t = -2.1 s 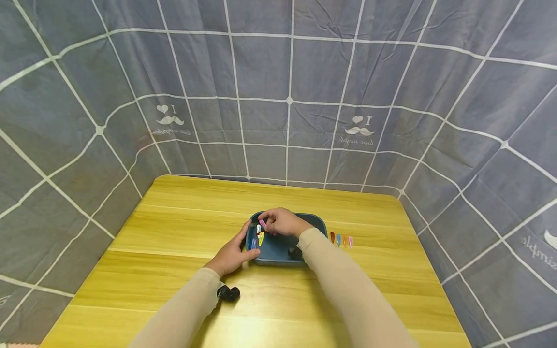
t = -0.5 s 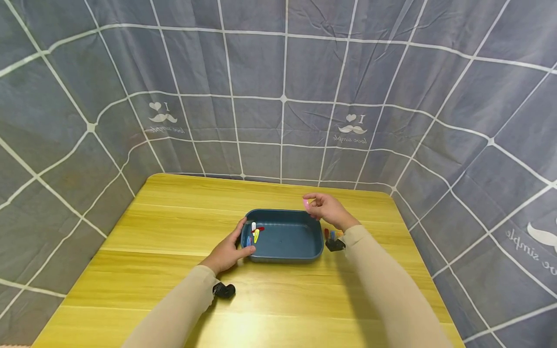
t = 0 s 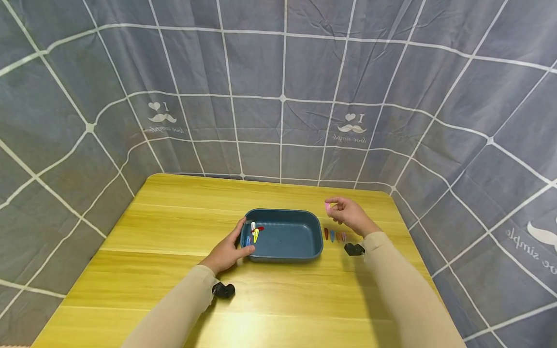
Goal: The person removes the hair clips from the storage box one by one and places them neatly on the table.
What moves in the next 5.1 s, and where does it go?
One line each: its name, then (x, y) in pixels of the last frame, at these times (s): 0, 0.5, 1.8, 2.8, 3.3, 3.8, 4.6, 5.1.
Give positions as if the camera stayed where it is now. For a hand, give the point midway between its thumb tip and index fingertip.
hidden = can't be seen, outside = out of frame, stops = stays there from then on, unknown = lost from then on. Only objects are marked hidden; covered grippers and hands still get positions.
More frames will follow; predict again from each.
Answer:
bright pink hair clip: (328, 208) (348, 219) (352, 235) stops
right hand: (323, 208) (344, 218) (348, 235) (348, 236) (348, 236) (347, 236) (348, 230) (340, 218)

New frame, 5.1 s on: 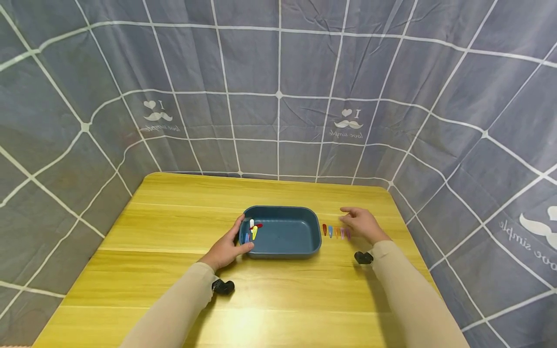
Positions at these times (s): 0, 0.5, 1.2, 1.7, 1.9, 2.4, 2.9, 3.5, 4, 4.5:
right hand: (338, 214) (325, 207) (303, 205) (293, 206) (288, 207) (275, 210) (266, 212) (260, 215) (255, 219) (250, 225)

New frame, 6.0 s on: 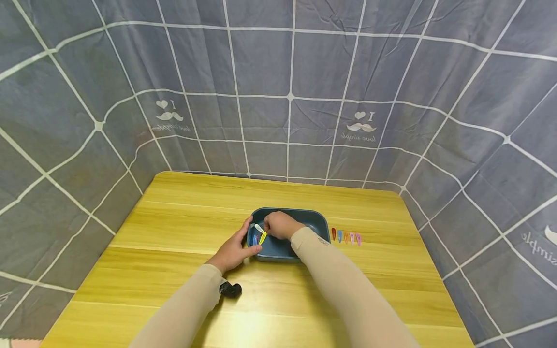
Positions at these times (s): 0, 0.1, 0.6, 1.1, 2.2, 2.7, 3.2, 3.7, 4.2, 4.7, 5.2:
dark red hair clip: hidden hidden (269, 225) (285, 210) (329, 204) (346, 208) (360, 216) (370, 226) (369, 235) stops
right hand: (265, 234) (266, 233) (264, 226) (279, 214) (326, 204) (343, 206) (357, 214) (365, 228) (364, 235) stops

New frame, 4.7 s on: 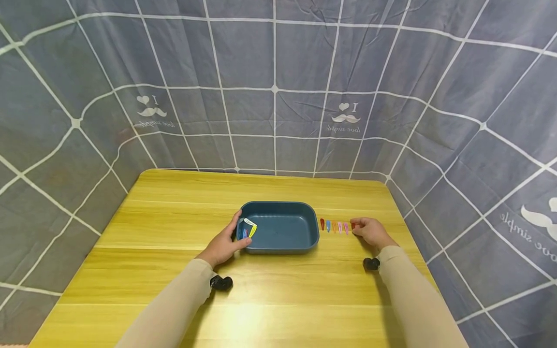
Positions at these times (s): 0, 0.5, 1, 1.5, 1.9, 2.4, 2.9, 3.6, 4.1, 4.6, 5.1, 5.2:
right hand: (350, 226) (349, 227) (349, 228) (349, 228) (349, 228) (349, 228) (349, 221) (313, 202) (295, 202) (281, 204) (266, 210) (263, 211)

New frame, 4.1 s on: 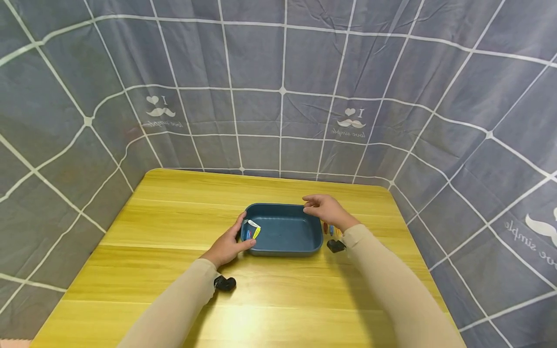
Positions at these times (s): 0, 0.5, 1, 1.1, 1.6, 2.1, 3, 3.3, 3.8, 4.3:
right hand: (300, 204) (287, 206) (271, 212) (268, 212) (257, 217) (251, 221) (249, 230) (250, 232) (249, 230) (250, 227)

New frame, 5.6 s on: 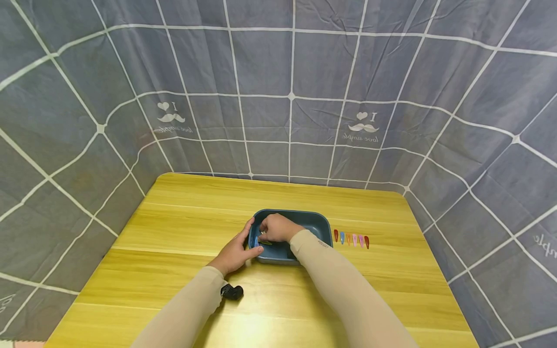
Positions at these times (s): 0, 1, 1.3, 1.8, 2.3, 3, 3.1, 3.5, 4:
white hair clip: (263, 232) (267, 227) (270, 224) (281, 216) (294, 209) (319, 204) (325, 204) (348, 208) (371, 222)
right hand: (256, 236) (262, 228) (266, 224) (277, 217) (289, 210) (315, 205) (320, 205) (345, 208) (367, 222)

